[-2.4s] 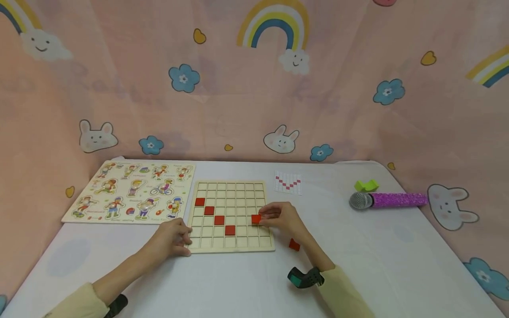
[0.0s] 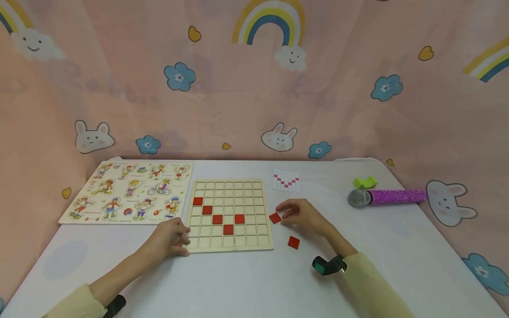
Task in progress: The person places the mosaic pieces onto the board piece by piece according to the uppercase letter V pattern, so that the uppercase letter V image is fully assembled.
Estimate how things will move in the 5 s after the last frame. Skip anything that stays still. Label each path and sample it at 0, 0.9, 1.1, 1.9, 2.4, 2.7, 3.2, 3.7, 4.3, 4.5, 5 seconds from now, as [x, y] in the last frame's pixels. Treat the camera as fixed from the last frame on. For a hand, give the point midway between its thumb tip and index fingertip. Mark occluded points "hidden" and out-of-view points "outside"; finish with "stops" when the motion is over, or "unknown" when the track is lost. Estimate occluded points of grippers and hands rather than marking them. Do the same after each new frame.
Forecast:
red square mosaic tile: [275, 218] [279, 213] [277, 209] [261, 207] [252, 209] stops
red square mosaic tile: [293, 243] [293, 243] [293, 243] [293, 243] [293, 243] [293, 243] [293, 243] [293, 242] [292, 234] [289, 224] [279, 206]
right hand: [285, 215] [290, 211] [288, 207] [272, 204] [263, 206] [261, 206] [282, 214] [299, 240] [302, 231] [299, 222] [289, 203]

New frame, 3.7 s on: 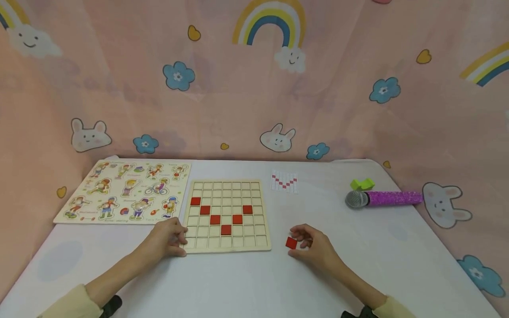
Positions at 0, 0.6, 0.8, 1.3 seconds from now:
red square mosaic tile: [291, 243] [290, 235] [286, 225] [277, 206]
right hand: [297, 241] [300, 232] [297, 222] [287, 203]

